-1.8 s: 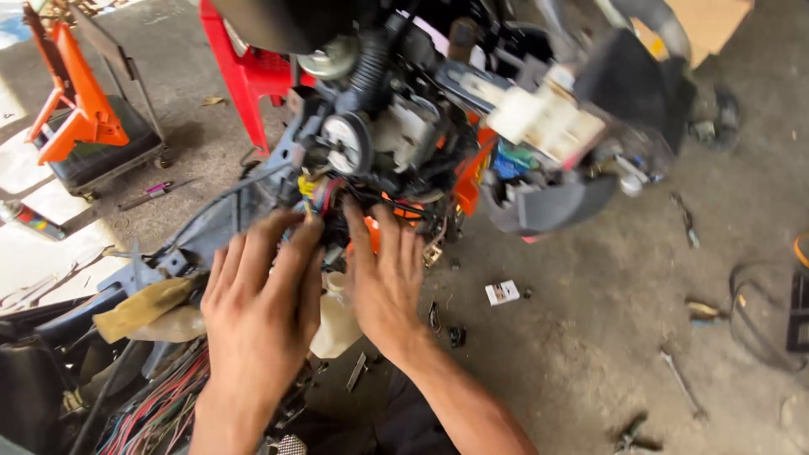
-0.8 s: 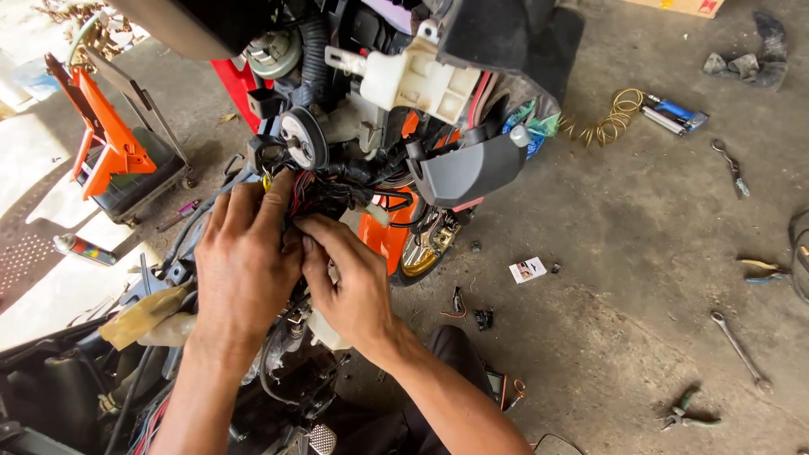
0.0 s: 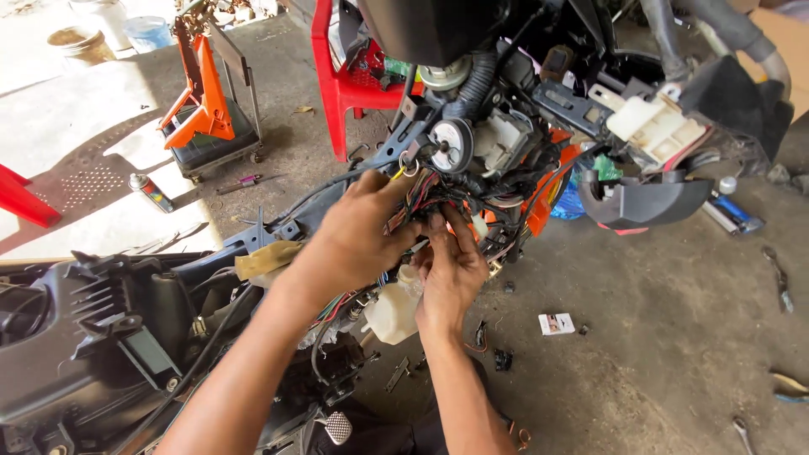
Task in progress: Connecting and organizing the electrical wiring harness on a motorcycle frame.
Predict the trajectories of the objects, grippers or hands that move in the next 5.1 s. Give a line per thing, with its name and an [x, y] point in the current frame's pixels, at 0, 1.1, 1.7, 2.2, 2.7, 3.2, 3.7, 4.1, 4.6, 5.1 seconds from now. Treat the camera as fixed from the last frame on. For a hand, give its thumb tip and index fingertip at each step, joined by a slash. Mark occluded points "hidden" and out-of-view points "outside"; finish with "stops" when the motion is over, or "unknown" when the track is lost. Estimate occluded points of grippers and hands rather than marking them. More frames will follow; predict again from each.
multicolored wiring harness: [415, 215] [386, 245] [380, 242] [392, 247] [356, 265] [355, 264] [354, 256] [357, 257] [350, 253] [360, 260]
worn black tape wrap: hidden hidden hidden hidden [400, 244] [399, 250] [389, 257] [407, 276] [412, 300] [399, 325]
left hand: [408, 223]/[411, 175] [410, 151]/[414, 145] [397, 161]/[389, 137] [400, 212]/[393, 183] [406, 199]/[402, 158] [430, 185]/[417, 152] [428, 180]/[426, 159] [423, 178]/[420, 165] [425, 183]/[425, 170] [430, 184]/[432, 166]
right hand: [435, 223]/[439, 212] [410, 208]/[404, 223] [456, 225]/[452, 215] [450, 195]/[439, 193] [404, 262]/[408, 229] [433, 252]/[417, 245] [409, 260]/[401, 250] [439, 304]/[432, 299] [409, 271]/[401, 271] [400, 272]/[387, 267]

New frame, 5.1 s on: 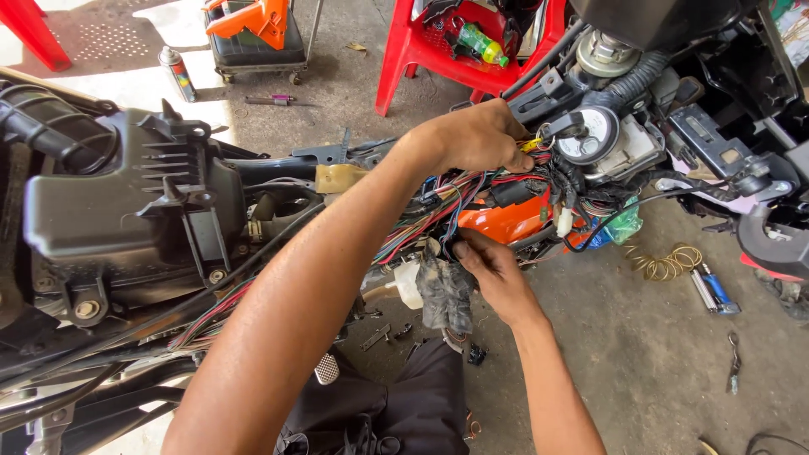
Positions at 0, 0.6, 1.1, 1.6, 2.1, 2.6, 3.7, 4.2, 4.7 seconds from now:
multicolored wiring harness: [423, 217] [445, 222] [439, 236] [431, 234] [429, 225] [421, 233] [413, 225] [410, 232] [407, 243]
worn black tape wrap: [444, 293] [438, 324] [424, 346] [440, 361] [446, 386] hidden [540, 399] stops
left hand: [532, 167]/[532, 151] [482, 233]/[435, 232] [432, 264]/[430, 255] [415, 231]/[410, 250] [412, 221]/[403, 241] [412, 258]/[392, 240] [374, 257]/[406, 211] [385, 257]/[396, 226] [418, 309]/[420, 288]
right hand: [460, 243]/[445, 233] [451, 288]/[450, 301] [450, 316]/[437, 319] [461, 338]/[442, 332] [459, 400]/[456, 390] [547, 415]/[553, 397] [428, 305]/[408, 314] [464, 271]/[463, 272] [463, 296]/[470, 284]

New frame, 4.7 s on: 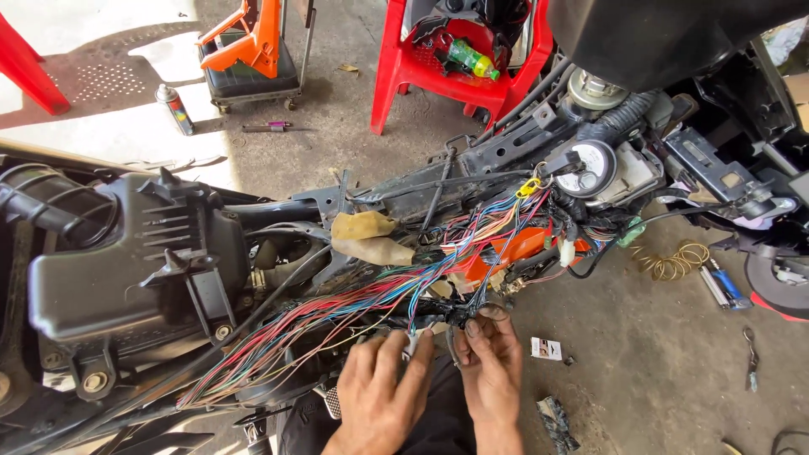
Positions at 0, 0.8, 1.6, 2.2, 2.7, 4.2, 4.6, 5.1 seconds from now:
multicolored wiring harness: [411, 281] [401, 282] [434, 257] [436, 250] [432, 247] [438, 258] [435, 259] [424, 265]
left hand: [426, 352]/[427, 330] [377, 340]/[396, 303] [419, 293]/[419, 295] [420, 270]/[420, 277] [423, 272]/[418, 274] [447, 281]/[446, 281] [449, 281]/[450, 275] [421, 305]/[433, 302]
right hand: [470, 328]/[477, 315] [455, 346]/[460, 326] [450, 290]/[454, 284] [461, 276]/[457, 281] [453, 276]/[466, 255] [479, 275]/[471, 282] [457, 327]/[453, 323] [497, 336]/[496, 318]

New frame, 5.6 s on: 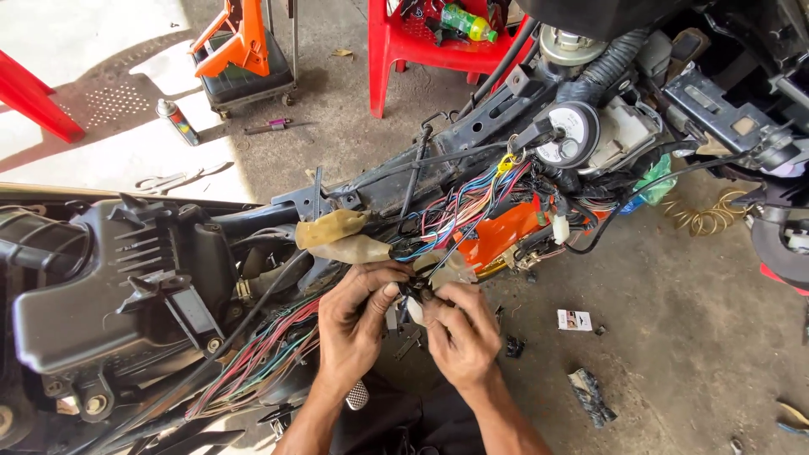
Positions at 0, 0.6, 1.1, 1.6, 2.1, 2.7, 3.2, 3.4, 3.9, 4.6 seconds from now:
multicolored wiring harness: [411, 255] [400, 262] [388, 272] [379, 284] [404, 272] [461, 215] [409, 251] [402, 255] [399, 252] [404, 263]
left hand: [398, 286]/[407, 280] [387, 319]/[401, 315] [351, 450]/[372, 430] outside/[373, 454] [409, 438]/[403, 421] [461, 235]/[455, 193] [428, 187]/[451, 156] [426, 190]/[463, 158] [429, 183]/[452, 151] [425, 208]/[458, 171]
right hand: [425, 301]/[433, 308] [468, 333]/[472, 317] [457, 279]/[454, 269] [343, 358]/[335, 337] [368, 341]/[379, 356] [499, 224]/[491, 217] [505, 223]/[489, 219] [472, 246]/[464, 240] [475, 239]/[474, 229] [486, 256]/[506, 232]

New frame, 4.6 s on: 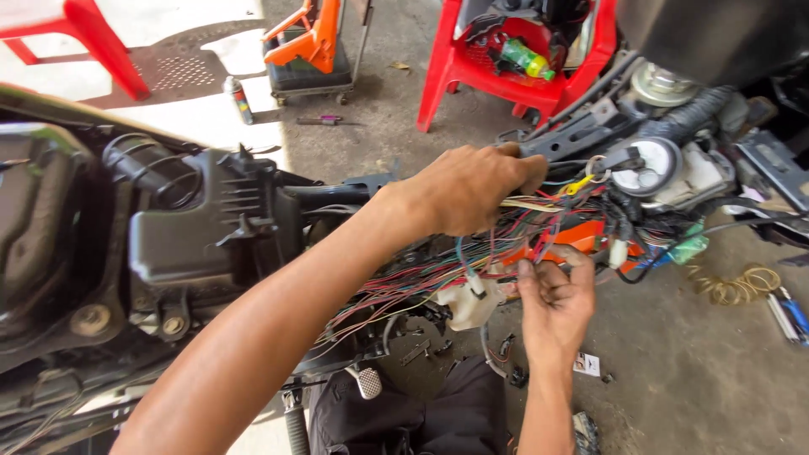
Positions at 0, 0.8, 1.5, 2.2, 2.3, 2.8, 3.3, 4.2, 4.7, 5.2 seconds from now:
multicolored wiring harness: [455, 259] [414, 278] [451, 263] [450, 264] [449, 261] [457, 261] [475, 257] [462, 256] [471, 242] [517, 231]
left hand: [493, 210]/[531, 182] [321, 343]/[308, 333] [422, 303]/[409, 292] [407, 279]/[402, 282] [405, 273]/[411, 269] [430, 270]/[427, 276] [455, 301]/[464, 268] [484, 206]/[519, 170] [487, 206]/[526, 182] [531, 236]/[532, 211]
right hand: [530, 269]/[553, 250] [513, 257]/[523, 252] [514, 268]/[509, 262] [486, 271]/[480, 256] [484, 270]/[479, 256] [487, 274]/[478, 263] [499, 280]/[493, 279] [504, 267]/[491, 250] [520, 272]/[500, 260] [516, 284]/[510, 263]

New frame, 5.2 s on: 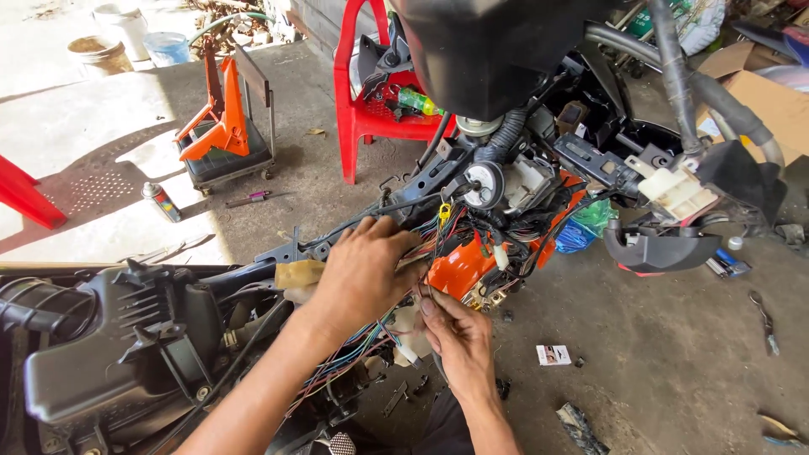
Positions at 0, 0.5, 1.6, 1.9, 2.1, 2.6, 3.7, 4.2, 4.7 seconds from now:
multicolored wiring harness: [411, 265] [390, 276] [421, 261] [388, 272] [377, 275] [393, 261] [397, 275] [393, 270] [395, 261]
left hand: [421, 267]/[418, 245] [407, 234]/[406, 235] [426, 199]/[426, 196] [425, 191]/[426, 168] [421, 191]/[431, 163] [447, 197]/[453, 166] [456, 199]/[459, 187] [447, 190]/[450, 187] [448, 186]/[453, 182]
right hand: [425, 313]/[416, 295] [422, 297]/[414, 282] [392, 297]/[388, 288] [391, 300]/[387, 281] [449, 252]/[446, 235] [450, 221]/[442, 217] [453, 210]/[457, 218] [449, 216]/[446, 219] [444, 220]/[439, 225]

